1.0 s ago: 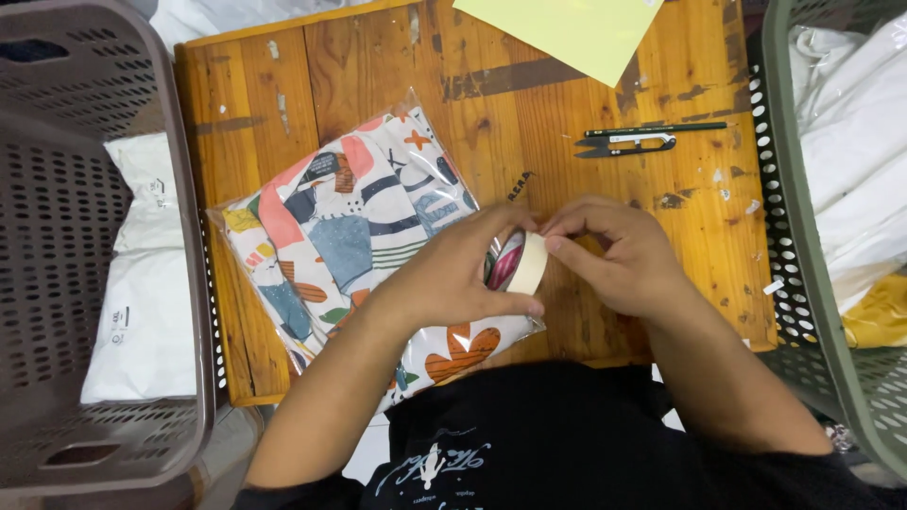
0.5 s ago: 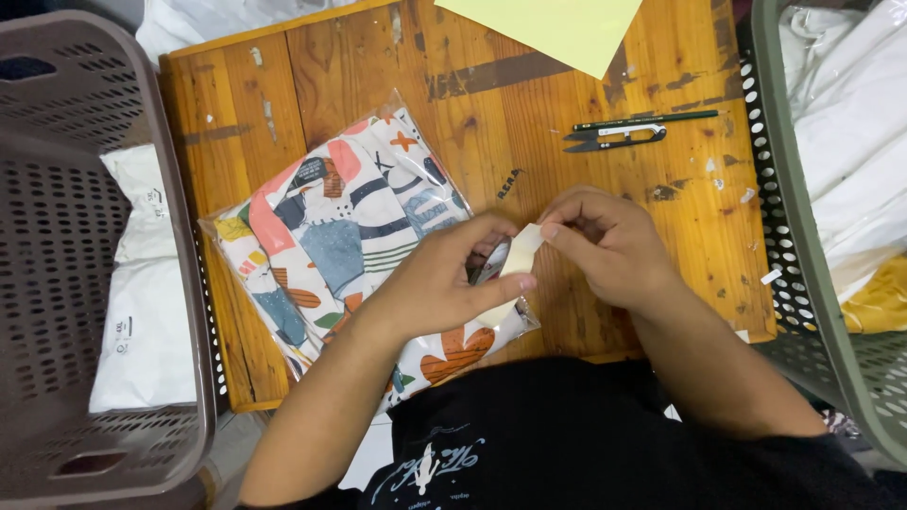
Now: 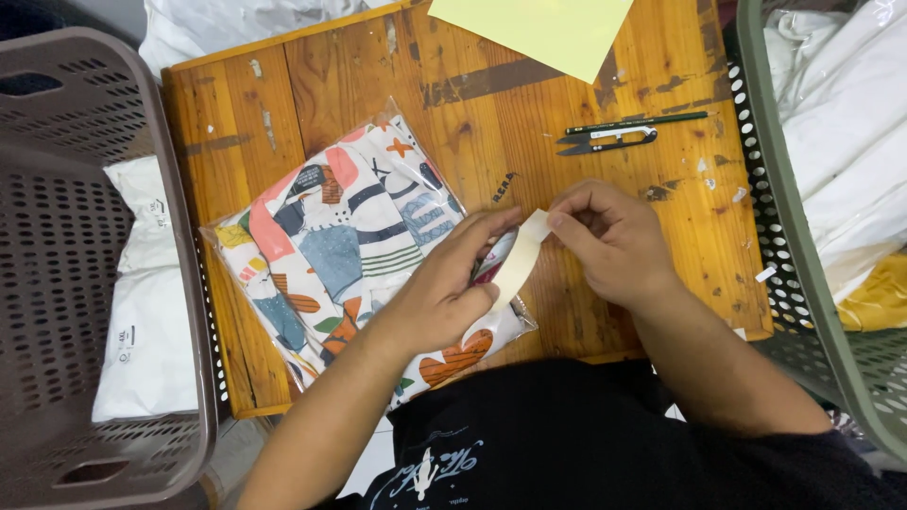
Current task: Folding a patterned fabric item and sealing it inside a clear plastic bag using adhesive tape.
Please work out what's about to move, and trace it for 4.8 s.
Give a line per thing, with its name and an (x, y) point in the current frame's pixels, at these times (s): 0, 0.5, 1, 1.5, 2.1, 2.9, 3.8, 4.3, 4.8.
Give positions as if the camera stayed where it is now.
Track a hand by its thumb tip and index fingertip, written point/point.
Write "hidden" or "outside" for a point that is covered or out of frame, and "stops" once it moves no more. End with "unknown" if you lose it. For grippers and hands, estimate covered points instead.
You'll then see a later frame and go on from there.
roll of cream masking tape: (506, 266) (506, 292) (506, 309) (504, 325) (497, 333) (493, 308) (490, 306) (493, 316) (495, 318)
black thread snips: (608, 140) (608, 140) (608, 140) (608, 140) (608, 140) (599, 231) (565, 285) (543, 293) (540, 293)
left hand: (498, 287)/(521, 212) (498, 303)/(526, 239) (516, 330)/(514, 261) (520, 339)/(513, 257) (503, 339)/(536, 269) (534, 343)/(528, 258) (531, 351)/(523, 255) (531, 362)/(529, 265) (532, 365)/(534, 260)
right hand: (556, 214)/(556, 220) (539, 232)/(552, 233) (539, 236)/(547, 238) (534, 245)/(539, 244) (541, 223)/(537, 225) (599, 245)/(594, 226) (567, 298)/(555, 281) (542, 306)/(525, 288) (539, 304)/(527, 300)

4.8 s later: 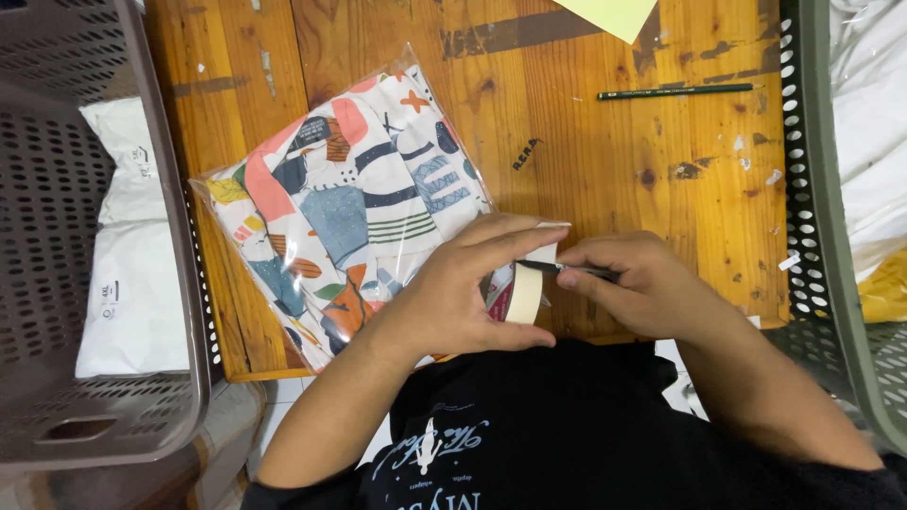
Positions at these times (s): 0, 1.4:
roll of cream masking tape: (517, 293) (533, 144)
left hand: (554, 345)/(565, 233) (336, 262)/(286, 181)
right hand: (561, 280)/(546, 275) (515, 186)/(544, 68)

